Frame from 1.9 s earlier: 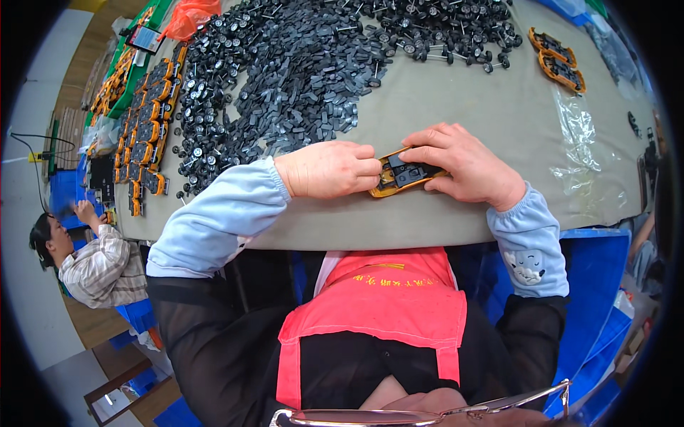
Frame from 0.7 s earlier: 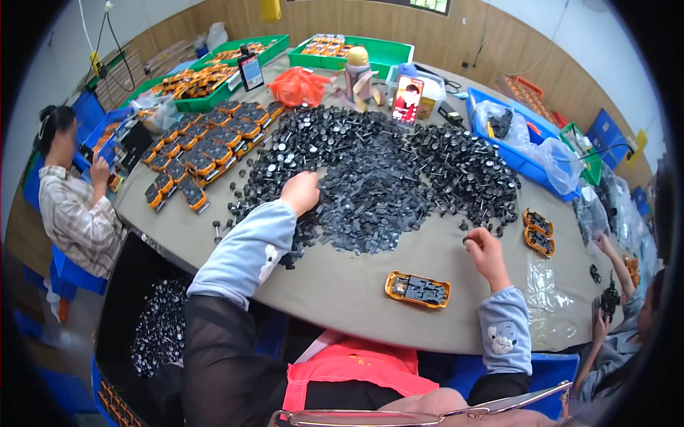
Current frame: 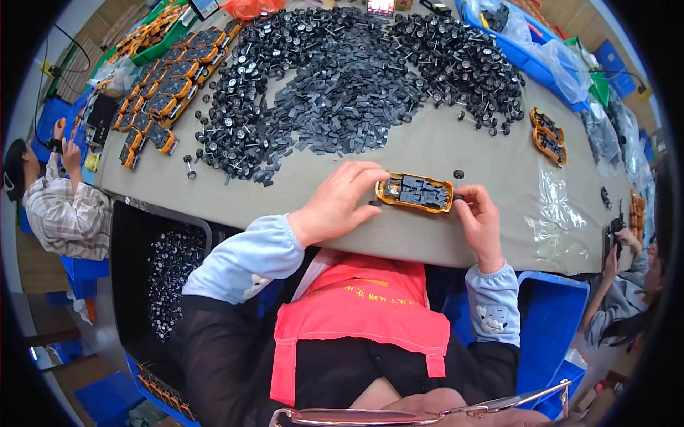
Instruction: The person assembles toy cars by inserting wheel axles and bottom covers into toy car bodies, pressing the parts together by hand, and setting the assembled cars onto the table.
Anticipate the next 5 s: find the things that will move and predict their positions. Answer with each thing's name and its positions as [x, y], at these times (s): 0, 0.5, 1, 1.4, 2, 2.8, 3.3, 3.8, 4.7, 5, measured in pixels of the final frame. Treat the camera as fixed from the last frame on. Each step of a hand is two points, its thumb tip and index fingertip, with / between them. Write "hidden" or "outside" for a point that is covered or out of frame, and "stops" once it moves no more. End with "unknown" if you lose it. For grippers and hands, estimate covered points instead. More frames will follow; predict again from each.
orange toy car body: [415, 193] [412, 195] [411, 198] [368, 179] [356, 172] [370, 181] [387, 185] [394, 188] [411, 197] [409, 200]
black bottom cover: hidden hidden hidden hidden hidden [542, 276] [501, 202] [482, 181] [401, 187] [398, 187]
axle with two black wheels: [458, 186] [448, 187] [435, 198] [395, 182] [377, 174] [398, 184] [417, 185] [418, 186] hidden hidden
axle with two black wheels: [376, 195] [383, 193] [392, 190] [363, 180] [352, 174] [363, 181] [370, 184] [372, 187] hidden hidden
left hand: [371, 207]/[383, 175] [384, 208]/[401, 170] [385, 209]/[404, 172] [355, 198]/[372, 162] [345, 194]/[359, 157] [357, 200]/[371, 164] [368, 203]/[381, 165] [370, 205]/[381, 165] [378, 205]/[386, 155] [377, 205]/[386, 155]
right hand: [459, 201]/[460, 192] [452, 206]/[456, 194] [458, 216]/[460, 185] [528, 303]/[529, 299] [480, 286]/[485, 277] [547, 289]/[547, 284] [516, 209]/[523, 200] [479, 197]/[489, 183] [426, 205]/[410, 186] [424, 207]/[409, 187]

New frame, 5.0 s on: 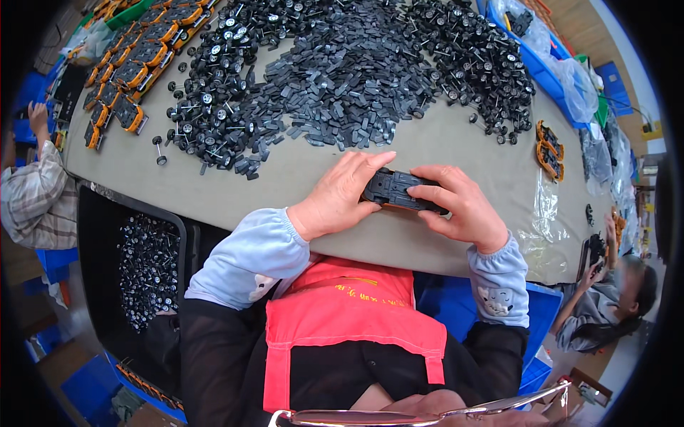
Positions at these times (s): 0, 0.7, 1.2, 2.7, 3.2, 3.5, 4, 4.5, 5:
orange toy car body: [404, 196] [405, 191] [406, 194] [119, 120] hidden hidden hidden hidden hidden
orange toy car body: [549, 161] [549, 161] [549, 161] [549, 161] [541, 158] [525, 190] [462, 203] [460, 203] [457, 213]
orange toy car body: [549, 139] [549, 139] [549, 139] [549, 139] [542, 139] [524, 163] [456, 169] stops
black bottom cover: [404, 190] [405, 190] [408, 193] [120, 118] hidden hidden hidden hidden hidden
small dark gray plate: hidden hidden hidden hidden hidden hidden hidden [380, 132] [366, 167]
left hand: [376, 205]/[395, 154] [387, 206]/[400, 174] [389, 208]/[406, 183] [119, 126]/[114, 129] [246, 161]/[247, 142] [318, 168]/[324, 160] [369, 148]/[368, 135] [366, 144]/[364, 147] [358, 173]/[361, 169]
right hand: [429, 214]/[417, 193] [424, 215]/[434, 172] [430, 195]/[426, 182] [458, 189]/[456, 183] [549, 148]/[556, 141] [528, 178]/[534, 159] [455, 191]/[468, 163] [459, 190]/[472, 163] [459, 216]/[471, 193]

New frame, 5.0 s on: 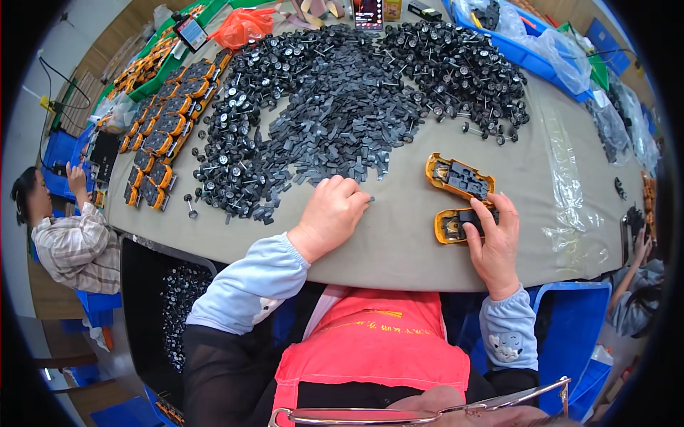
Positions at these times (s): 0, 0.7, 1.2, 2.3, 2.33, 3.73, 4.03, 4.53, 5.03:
orange toy car body: [467, 225] [426, 238] [427, 238] [430, 235] [430, 235] [430, 235] [430, 235] [414, 240] [416, 237]
axle with two black wheels: hidden hidden hidden hidden hidden [499, 199] [481, 215] [457, 227] [447, 232]
axle with two black wheels: hidden hidden hidden hidden hidden [260, 91] [330, 172] [385, 245] [391, 240]
small dark gray plate: [370, 199] [397, 238] [402, 238] hidden hidden hidden hidden hidden hidden
left hand: [363, 206]/[365, 201] [379, 252]/[395, 242] [378, 253]/[392, 246] [273, 147]/[278, 141] [264, 140]/[269, 134] [258, 85]/[257, 83] [326, 193]/[332, 182] [386, 265]/[393, 228] [387, 256]/[401, 219]
right hand: [471, 228]/[478, 202] [425, 257]/[433, 216] [422, 259]/[429, 217] [407, 87]/[415, 81] [403, 85]/[414, 80] [506, 209]/[505, 202] [485, 219]/[488, 214] [455, 244]/[463, 238] [454, 254]/[458, 244]

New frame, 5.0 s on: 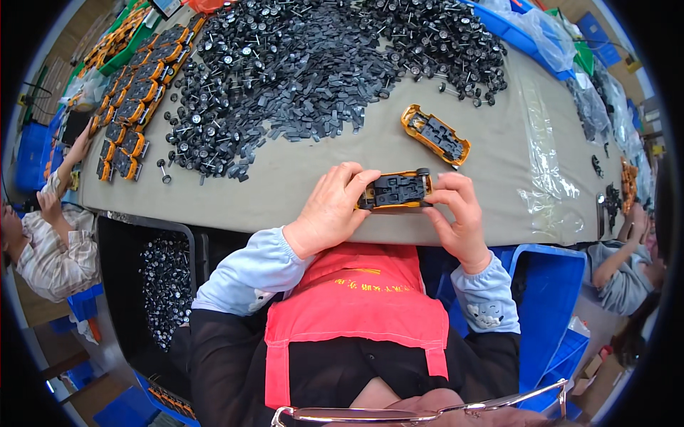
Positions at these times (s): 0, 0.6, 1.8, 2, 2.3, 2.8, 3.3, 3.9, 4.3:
orange toy car body: [394, 191] [393, 190] [377, 186] [390, 188] [388, 186] [382, 189] [377, 191] [379, 192] [390, 190]
black bottom cover: hidden hidden hidden [533, 288] [496, 200] [489, 196] [380, 187] [380, 189] [392, 190]
axle with two black wheels: [424, 187] [416, 192] [372, 185] [392, 187] [397, 188] [408, 190] stops
axle with two black wheels: [369, 194] [369, 189] [335, 184] [353, 186] [351, 184] [360, 186] hidden hidden hidden
left hand: [364, 211]/[378, 173] [363, 205]/[382, 171] [332, 203]/[344, 166] [347, 205]/[359, 167] [349, 205]/[364, 165] [356, 204]/[366, 162] [361, 207]/[369, 155] [364, 209]/[370, 159] [378, 210]/[387, 190]
right hand: [431, 209]/[436, 199] [417, 213]/[412, 180] [493, 289]/[496, 283] [536, 285]/[540, 284] [491, 212]/[504, 190] [487, 217]/[493, 199] [403, 209]/[393, 186] [398, 215]/[395, 166] [411, 210]/[414, 166]

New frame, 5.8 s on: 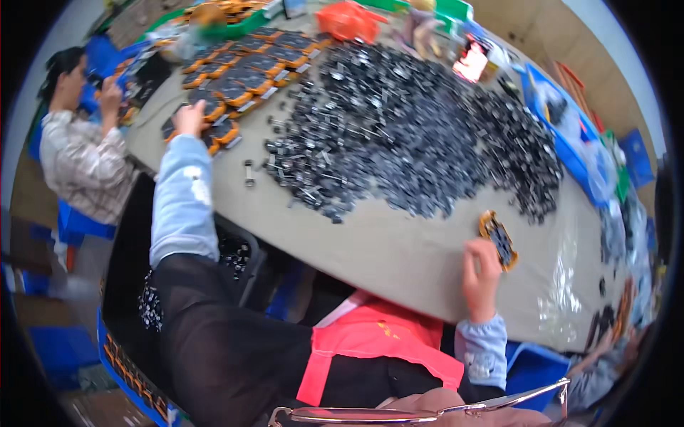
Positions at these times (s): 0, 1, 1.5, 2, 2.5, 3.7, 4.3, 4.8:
orange toy car body: [498, 240] [482, 258] [469, 263] [460, 263] [443, 266] [454, 262] stops
axle with two black wheels: hidden hidden hidden hidden hidden [517, 205] [487, 257] [478, 262]
small dark gray plate: hidden [394, 219] [408, 221] [421, 238] [434, 256] hidden hidden hidden
left hand: [208, 103]/[202, 107] [386, 223]/[390, 218] [402, 223]/[404, 221] [399, 230]/[404, 226] [415, 262]/[429, 259] [365, 171]/[367, 170] [380, 134]/[369, 131] [379, 134]/[369, 131]
right hand: [473, 253]/[472, 247] [481, 275]/[493, 248] [469, 282]/[479, 252] [467, 281]/[472, 253] [457, 281]/[452, 259] [513, 204]/[520, 208] [493, 275]/[496, 265] [480, 280]/[483, 270]

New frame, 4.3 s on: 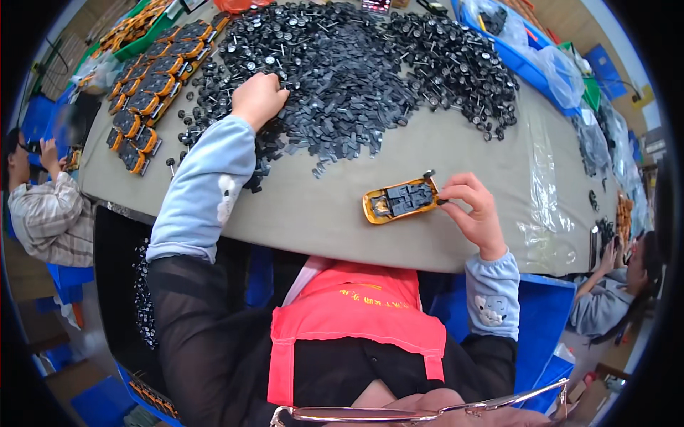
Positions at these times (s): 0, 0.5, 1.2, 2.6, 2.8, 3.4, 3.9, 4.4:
orange toy car body: [401, 200] [400, 202] [393, 198] [327, 176] [327, 179] [350, 184] [389, 195] [393, 198]
black bottom cover: hidden hidden hidden hidden hidden [526, 266] [474, 216] [467, 205]
axle with two black wheels: [435, 188] [427, 196] [418, 203] [357, 182] [358, 184] [380, 189] [413, 199] [415, 200]
axle with two black wheels: hidden [282, 82] [313, 185] [328, 182] [330, 185] [341, 187] [366, 193] [369, 196]
left hand: [286, 93]/[275, 94] [283, 93]/[275, 93] [311, 203]/[315, 189] [320, 201]/[339, 166] [320, 204]/[341, 169] [338, 206]/[354, 170] [364, 208]/[377, 169] [368, 214]/[381, 168]
right hand: [449, 206]/[448, 195] [436, 215]/[435, 204] [418, 224]/[417, 191] [483, 296]/[487, 290] [477, 293]/[483, 283] [539, 278]/[545, 270] [477, 242]/[488, 225] [471, 231]/[482, 207]

